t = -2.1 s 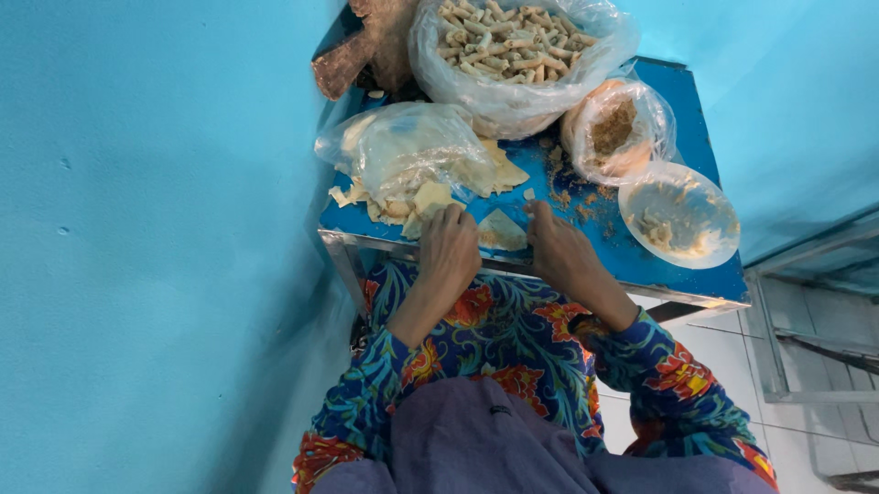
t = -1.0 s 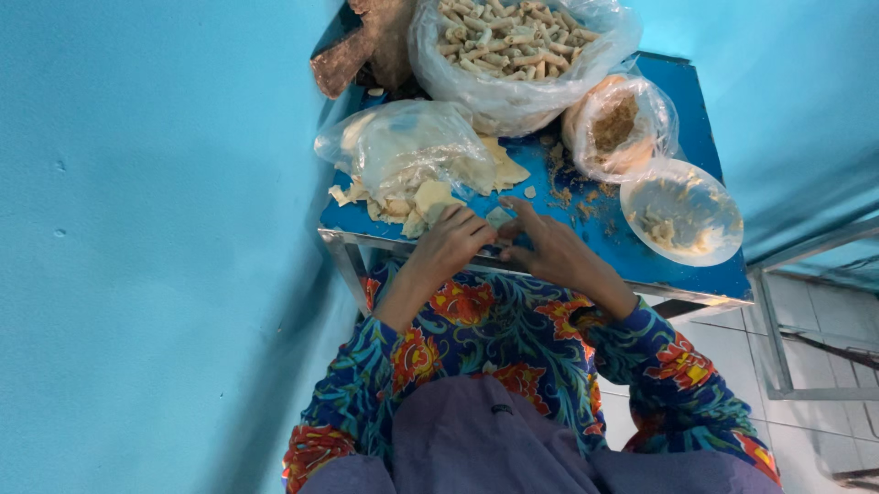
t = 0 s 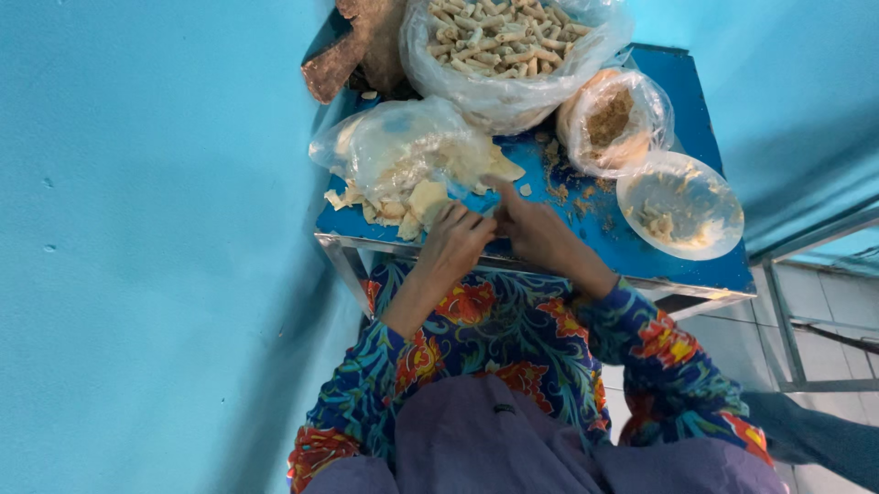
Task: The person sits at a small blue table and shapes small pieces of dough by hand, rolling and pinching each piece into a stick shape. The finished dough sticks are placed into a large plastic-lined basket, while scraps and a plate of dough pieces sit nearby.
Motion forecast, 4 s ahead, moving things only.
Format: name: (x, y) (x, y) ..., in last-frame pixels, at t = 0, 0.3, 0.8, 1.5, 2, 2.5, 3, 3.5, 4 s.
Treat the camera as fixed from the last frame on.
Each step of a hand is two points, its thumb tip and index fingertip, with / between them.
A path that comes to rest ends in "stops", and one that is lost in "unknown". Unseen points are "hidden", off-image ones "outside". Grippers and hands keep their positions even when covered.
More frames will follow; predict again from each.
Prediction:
thin pale dough wrapper: hidden hidden hidden hidden hidden hidden (430, 201) (487, 234) (493, 236)
left hand: (488, 236)/(487, 229) (484, 223)/(484, 219) (483, 233)/(483, 222) (479, 243)/(482, 228) (443, 220)/(443, 197) (410, 207)/(407, 186) (433, 225)/(410, 192) (464, 254)/(462, 229) (473, 257)/(472, 247)
right hand: (498, 231)/(487, 179) (500, 231)/(498, 184) (499, 233)/(502, 184) (509, 246)/(498, 200) (494, 213)/(492, 166) (499, 95)/(516, 57) (446, 216)/(445, 188) (519, 244)/(505, 216) (515, 233)/(478, 214)

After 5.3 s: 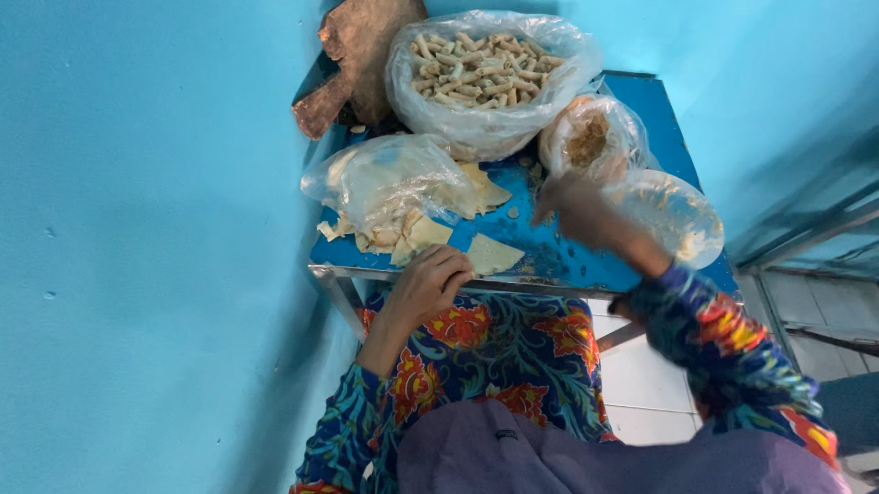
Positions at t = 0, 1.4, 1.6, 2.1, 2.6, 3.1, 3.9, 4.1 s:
left hand: (469, 274)/(466, 272) (463, 275)/(459, 270) (459, 275)/(459, 274) (478, 283)/(475, 266) (470, 270)/(473, 269) (466, 262)/(475, 255) (470, 242)/(469, 245) (475, 257)/(472, 249)
right hand: (560, 214)/(531, 222) (507, 271)/(487, 256) (516, 253)/(513, 236) (508, 249)/(501, 227) (492, 271)/(493, 247) (489, 250)/(476, 221) (496, 240)/(483, 211) (498, 255)/(490, 224)

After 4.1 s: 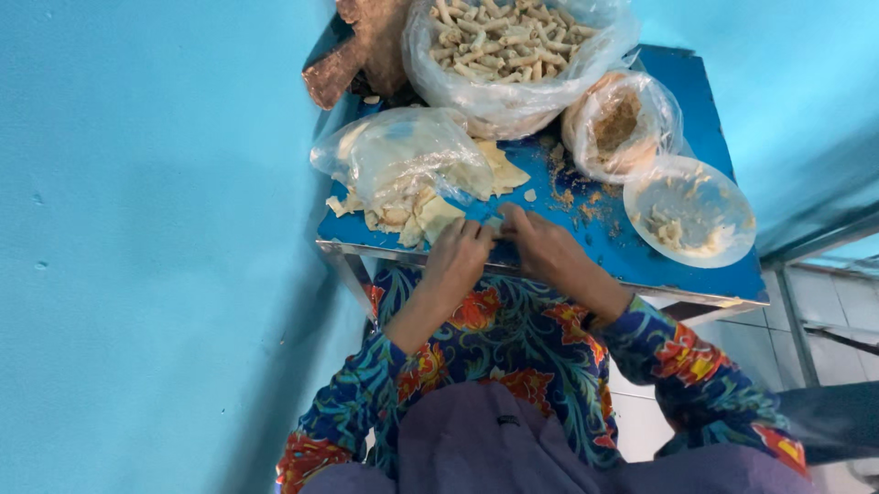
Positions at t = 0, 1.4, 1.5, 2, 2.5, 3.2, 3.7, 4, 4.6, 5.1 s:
thin pale dough wrapper: (494, 228) (623, 37) hidden hidden hidden hidden hidden hidden hidden hidden
thin pale dough wrapper: hidden hidden hidden hidden hidden (571, 189) (508, 261) (508, 272) (551, 238) (499, 232)
left hand: (487, 242)/(484, 234) (415, 215)/(416, 201) (415, 216)/(416, 201) (404, 215)/(408, 198) (404, 215)/(400, 200) (409, 216)/(406, 201) (500, 245)/(495, 236) (501, 255)/(497, 244) (415, 207)/(413, 202) (463, 238)/(468, 218)
right hand: (512, 241)/(505, 208) (625, 73)/(653, 47) (577, 74)/(596, 13) (418, 208)/(428, 179) (411, 208)/(433, 181) (588, 177)/(621, 153) (529, 239)/(531, 213) (523, 252)/(530, 222) (577, 229)/(598, 204) (504, 241)/(505, 204)

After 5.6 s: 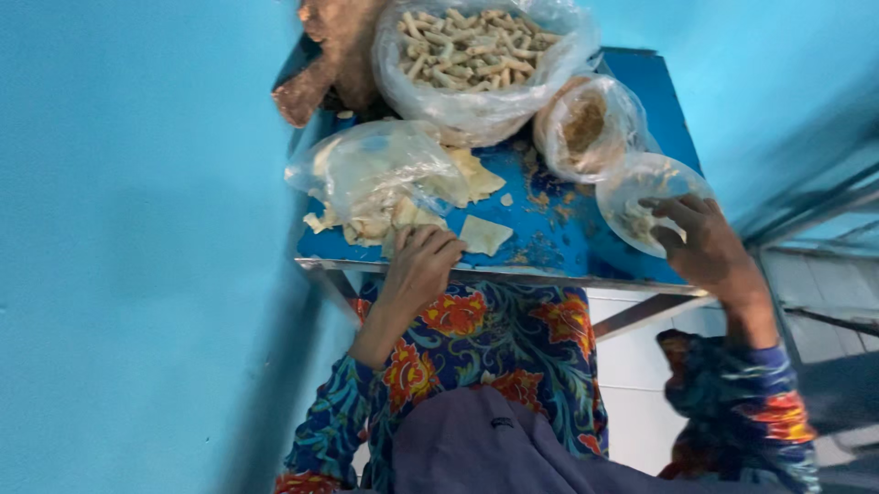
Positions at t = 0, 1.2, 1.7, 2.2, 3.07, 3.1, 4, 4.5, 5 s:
thin pale dough wrapper: (483, 235) (483, 235) (483, 235) (483, 235) (483, 235) (483, 235) (473, 252) stops
left hand: (457, 257)/(461, 248) (466, 276)/(472, 260) (458, 274)/(463, 264) (461, 272)/(465, 262) (457, 276)/(453, 264) (457, 275)/(452, 265) (453, 265)/(452, 260) (452, 273)/(460, 258) (449, 273)/(465, 259)
right hand: (657, 236)/(644, 204) (616, 252)/(601, 240) (492, 246)/(467, 228) (524, 227)/(505, 219) (542, 135)/(557, 108) (538, 143)/(551, 120) (496, 246)/(491, 224) (502, 256)/(482, 220) (492, 252)/(471, 220)

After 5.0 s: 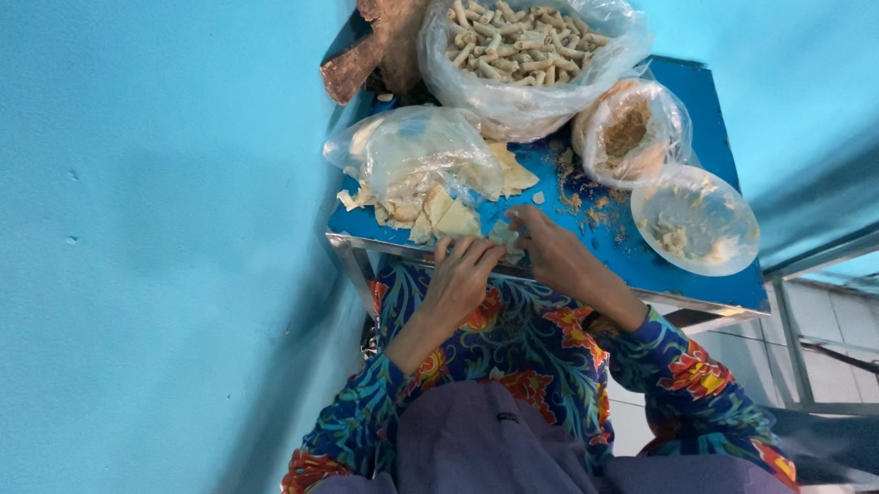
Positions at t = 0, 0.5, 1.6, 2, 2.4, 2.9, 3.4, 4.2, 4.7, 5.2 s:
thin pale dough wrapper: (457, 221) (457, 221) (457, 221) (457, 221) (457, 221) (457, 221) (457, 221) (463, 210) (512, 232) (518, 245)
left hand: (482, 261)/(499, 249) (494, 257)/(504, 245) (499, 239)/(501, 238) (493, 244)/(498, 234) (499, 247)/(501, 242) (495, 259)/(491, 248) (429, 238)/(432, 216) (428, 236)/(435, 216) (511, 231)/(512, 220) (510, 265)/(511, 249)
right hand: (529, 245)/(511, 211) (524, 265)/(513, 220) (515, 244)/(505, 201) (523, 245)/(513, 203) (521, 248)/(514, 209) (528, 261)/(517, 226) (534, 206)/(532, 187) (477, 224)/(484, 194) (524, 231)/(543, 172) (666, 251)/(668, 211)

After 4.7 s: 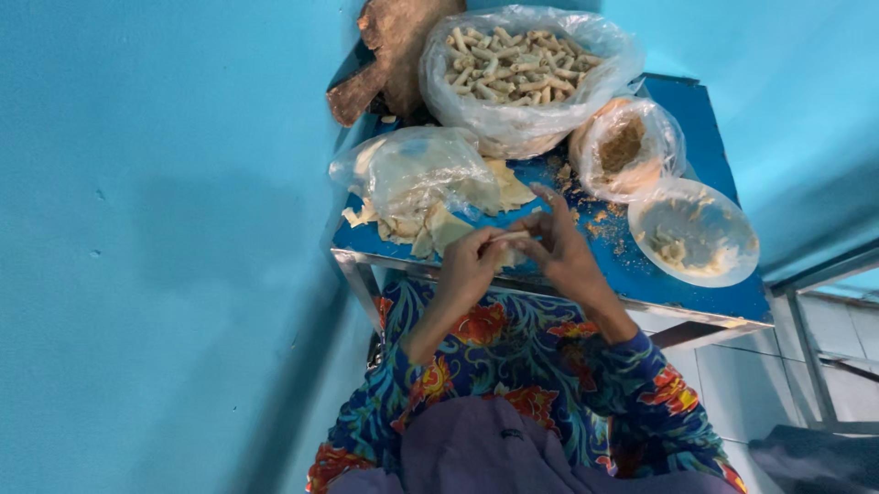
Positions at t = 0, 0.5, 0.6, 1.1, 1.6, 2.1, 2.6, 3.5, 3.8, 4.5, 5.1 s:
thin pale dough wrapper: (510, 246) (517, 258) (517, 258) (517, 258) (517, 258) (517, 258) (517, 258) (517, 258) (517, 258) (525, 261) (524, 258)
left hand: (505, 243)/(506, 233) (505, 276)/(506, 261) (508, 271)/(506, 261) (509, 269)/(511, 259) (499, 275)/(503, 267) (498, 274)/(499, 264) (500, 273)/(500, 264) (488, 265)/(477, 257) (490, 263)/(479, 260) (509, 262)/(503, 261) (518, 280)/(519, 262)
right hand: (517, 243)/(533, 186) (657, 261)/(657, 221) (692, 274)/(685, 236) (708, 293)/(698, 266) (568, 261)/(537, 241) (539, 248)/(522, 235) (615, 142)/(611, 135) (535, 210)/(544, 198) (515, 274)/(505, 255) (549, 249)/(550, 231) (536, 256)/(535, 240)

